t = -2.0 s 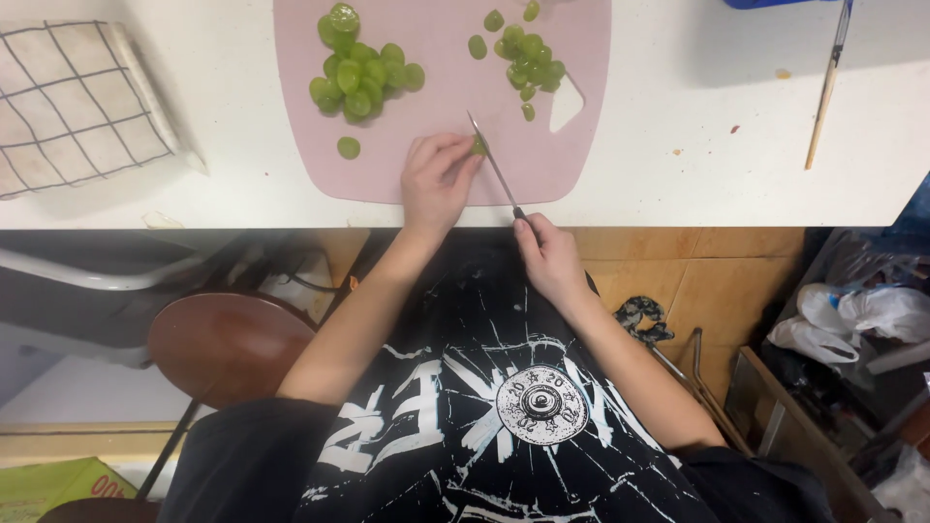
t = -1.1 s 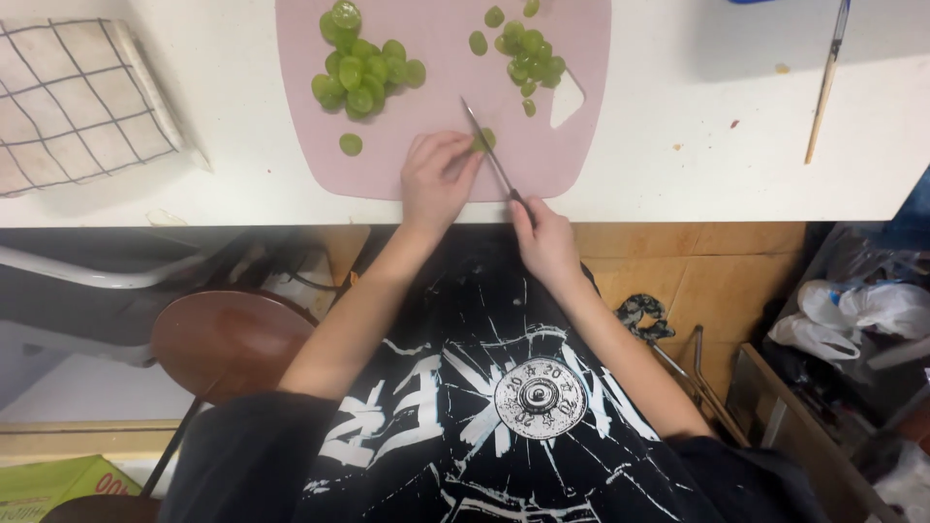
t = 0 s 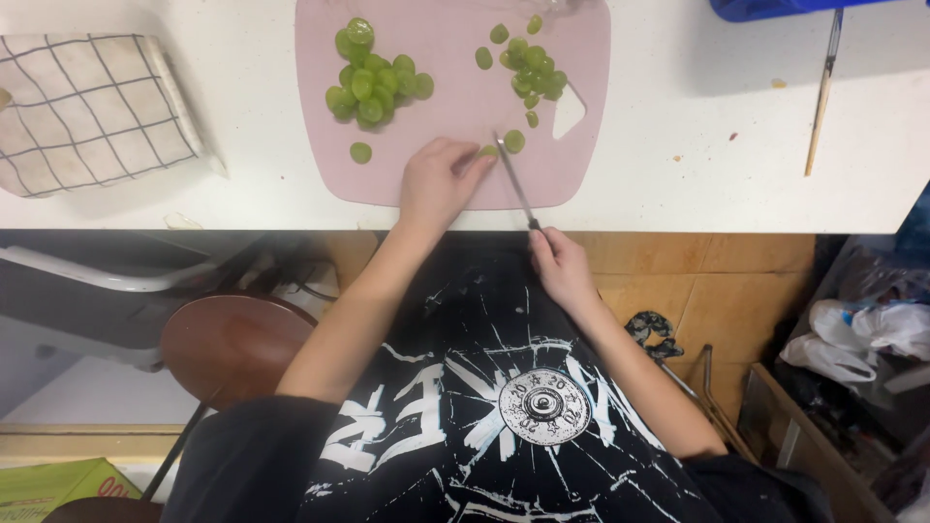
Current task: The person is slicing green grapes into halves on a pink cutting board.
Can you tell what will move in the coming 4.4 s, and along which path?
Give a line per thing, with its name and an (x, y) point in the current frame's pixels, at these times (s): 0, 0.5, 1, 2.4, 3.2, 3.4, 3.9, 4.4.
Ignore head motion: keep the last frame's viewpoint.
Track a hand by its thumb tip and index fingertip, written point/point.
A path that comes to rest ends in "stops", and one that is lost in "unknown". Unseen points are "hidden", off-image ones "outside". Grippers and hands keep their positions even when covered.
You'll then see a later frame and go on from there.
black-handled knife: (520, 195) (494, 177) (513, 160) (488, 174) (484, 164) (489, 178) (514, 209) (581, 177)
green grape: (488, 151) (496, 207) (480, 181) (476, 159) (477, 158) (477, 159) (471, 160) (456, 154)
left hand: (486, 160)/(475, 150) (494, 190)/(483, 162) (485, 191)/(482, 169) (478, 166)/(469, 155) (477, 167)/(469, 156) (477, 165)/(469, 155) (465, 162)/(464, 152) (454, 157)/(453, 141)
right hand: (536, 233)/(536, 252) (511, 216)/(514, 236) (524, 202)/(514, 221) (503, 215)/(506, 229) (499, 207)/(503, 213) (505, 216)/(510, 225) (530, 239)/(535, 240) (590, 223)/(584, 240)

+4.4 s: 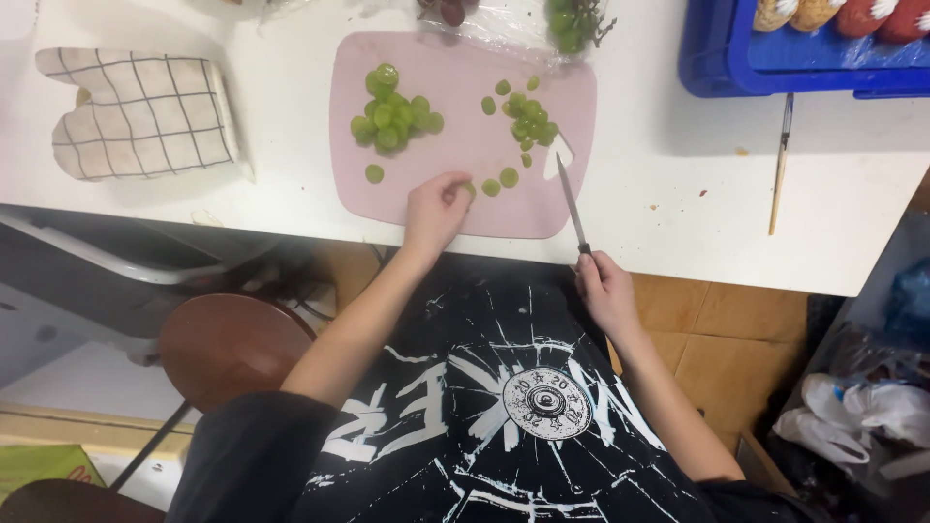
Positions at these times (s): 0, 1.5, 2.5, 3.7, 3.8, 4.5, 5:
black-handled knife: (575, 218) (528, 192) (561, 207) (566, 211) (568, 210) (511, 223) (502, 228)
green grape: hidden hidden hidden outside (533, 6) (479, 192) (479, 195)
left hand: (466, 189)/(466, 177) (377, 182)/(364, 172) (494, 120)/(494, 109) (534, 4)/outside (527, 19)/(533, 3) (482, 207)/(477, 187) (477, 204)/(469, 195)
right hand: (582, 259)/(576, 275) (550, 215)/(550, 230) (573, 241)/(572, 254) (572, 251)/(569, 264) (573, 249)/(568, 262) (524, 258)/(512, 277) (516, 261)/(503, 280)

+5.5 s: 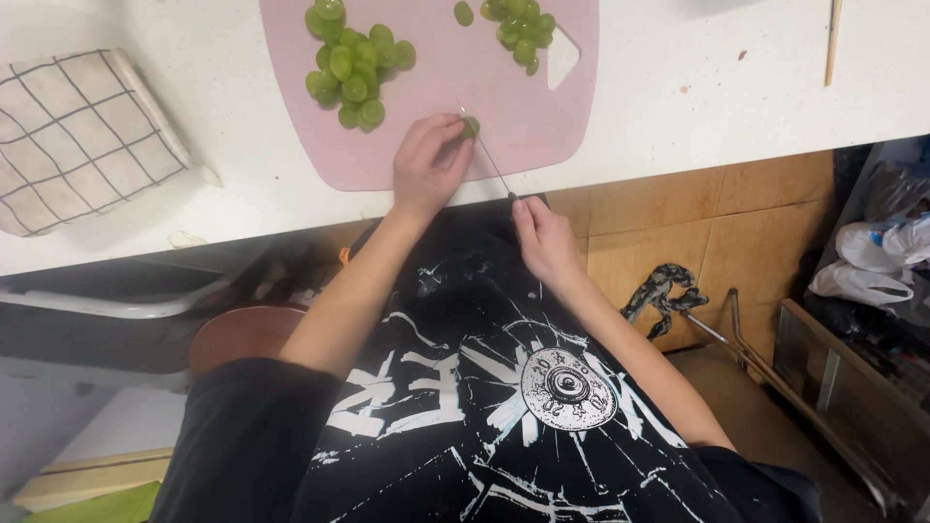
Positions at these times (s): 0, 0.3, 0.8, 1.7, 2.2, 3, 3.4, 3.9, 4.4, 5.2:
black-handled knife: (497, 170) (496, 167) (493, 162) (499, 163) (490, 164) (513, 166) (491, 167) (489, 164) (479, 149) (507, 161)
right hand: (517, 204)/(519, 223) (517, 202)/(518, 215) (509, 196)/(510, 210) (521, 196)/(516, 216) (510, 199)/(507, 219) (530, 201)/(527, 222) (512, 203)/(511, 223) (506, 198)/(509, 216) (498, 186)/(502, 200) (524, 198)/(518, 222)

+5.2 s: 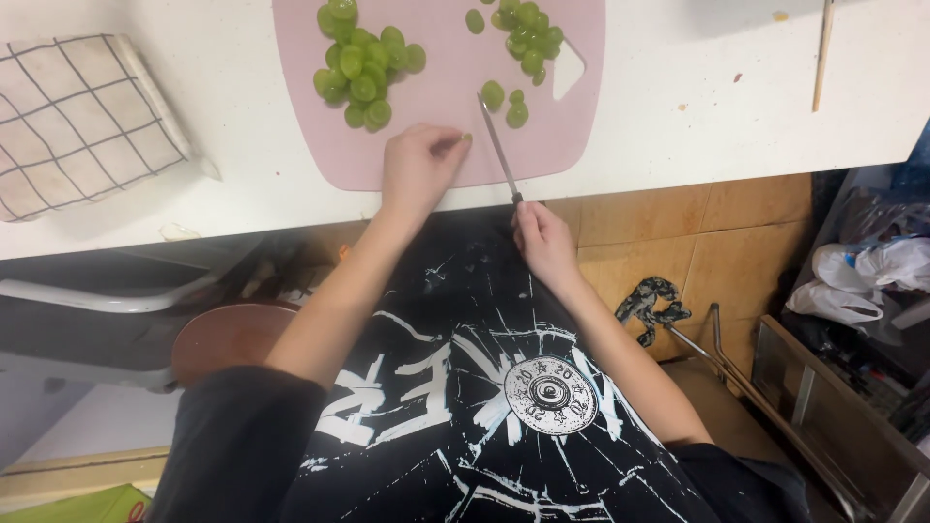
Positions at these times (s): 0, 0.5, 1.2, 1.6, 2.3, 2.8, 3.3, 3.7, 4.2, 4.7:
black-handled knife: (506, 167) (483, 157) (480, 165) (475, 156) (487, 168) (489, 162) (540, 155) (560, 126) (552, 120) (543, 112)
green grape: (464, 137) (467, 136) (461, 136) (461, 136) (468, 143) (440, 140) (414, 139) (363, 120) (321, 132) (321, 132)
green grape slice: (516, 115) (516, 115) (516, 115) (516, 115) (516, 115) (516, 115) (516, 115) (516, 115) (516, 115) (470, 116)
left hand: (465, 143)/(458, 131) (467, 142)/(462, 139) (460, 141)/(457, 145) (460, 142)/(457, 145) (459, 141)/(456, 145) (461, 148)/(433, 122) (429, 134)/(420, 126) (389, 119)/(372, 94) (422, 115)/(408, 105) (461, 156)/(450, 130)
right hand: (522, 204)/(515, 228) (504, 193)/(502, 216) (498, 200)/(499, 220) (493, 193)/(497, 206) (504, 198)/(507, 208) (514, 193)/(518, 199) (564, 191)/(565, 213) (586, 168)/(584, 191) (578, 162)/(578, 183) (573, 153)/(573, 177)

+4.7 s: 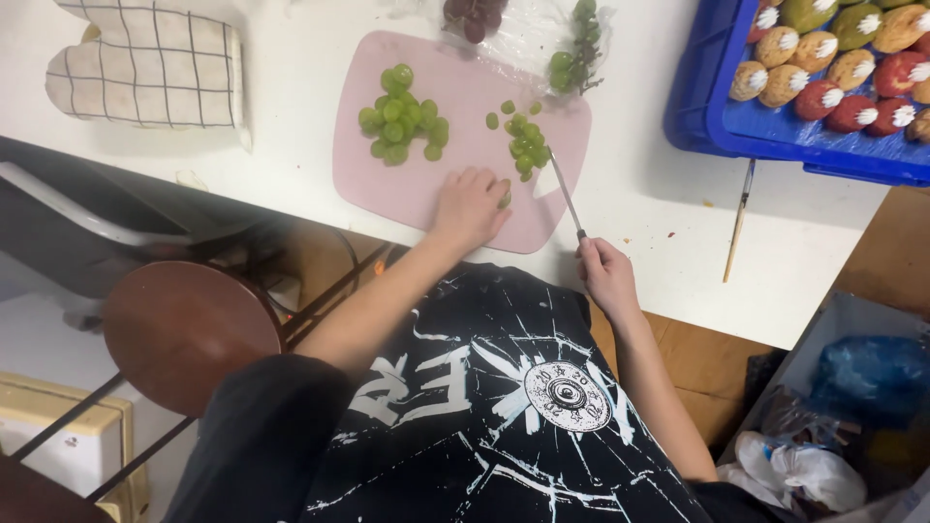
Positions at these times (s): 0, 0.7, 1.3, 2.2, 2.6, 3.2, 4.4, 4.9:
black-handled knife: (570, 206) (569, 192) (600, 167) (595, 165) (591, 170) (570, 177) (636, 159) (625, 163)
green grape slice: (504, 199) (517, 198) (557, 227) (549, 223) (550, 221) (543, 224) (578, 214) (574, 219)
left hand: (506, 213)/(507, 190) (511, 197)/(510, 187) (548, 240)/(550, 228) (545, 233)/(552, 214) (544, 229)/(552, 213) (535, 226)/(546, 213) (513, 172)/(520, 149) (494, 196)/(496, 183)
right hand: (584, 241)/(577, 261) (580, 233)/(566, 254) (569, 231)/(562, 230) (559, 232)/(562, 226) (555, 231)/(561, 225) (546, 235)/(554, 231) (593, 221)/(593, 222) (587, 226)/(587, 228)

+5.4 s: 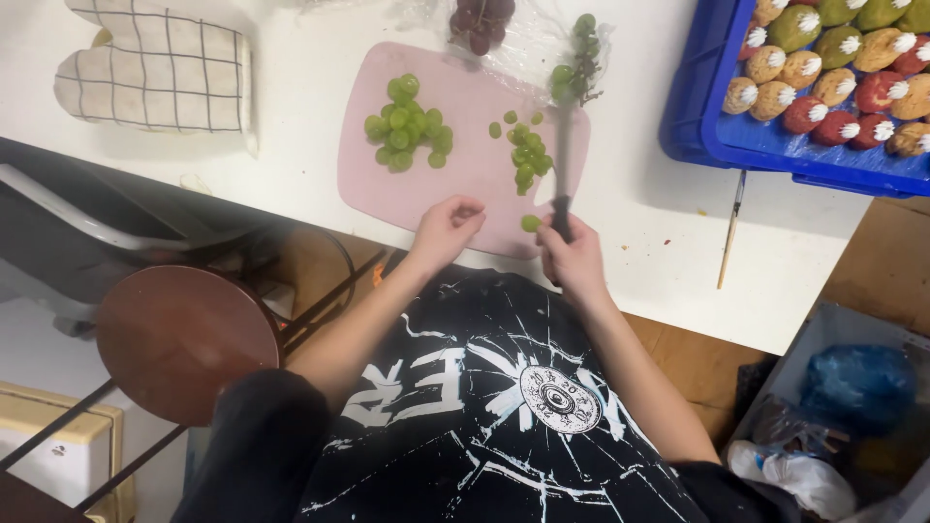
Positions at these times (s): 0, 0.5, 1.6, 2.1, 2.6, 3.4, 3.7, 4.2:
black-handled knife: (562, 171) (556, 162) (600, 263) (584, 224) (593, 224) (599, 250) (597, 242) (553, 254)
green grape: hidden hidden hidden hidden hidden (583, 107) (580, 103) (516, 203)
green grape slice: (530, 222) (536, 190) hidden hidden hidden hidden hidden hidden
left hand: (481, 219)/(481, 210) (472, 223)/(472, 211) (524, 222)/(542, 204) (521, 246)/(530, 204) (523, 179)/(528, 161) (581, 106)/(584, 93) (579, 108)/(584, 100) (524, 213)/(529, 196)
right hand: (544, 226)/(544, 226) (536, 196)/(534, 197) (567, 294)/(562, 297) (561, 262)/(557, 267) (571, 257)/(565, 263) (569, 274)/(562, 280) (569, 267)/(563, 270) (551, 285)/(534, 284)

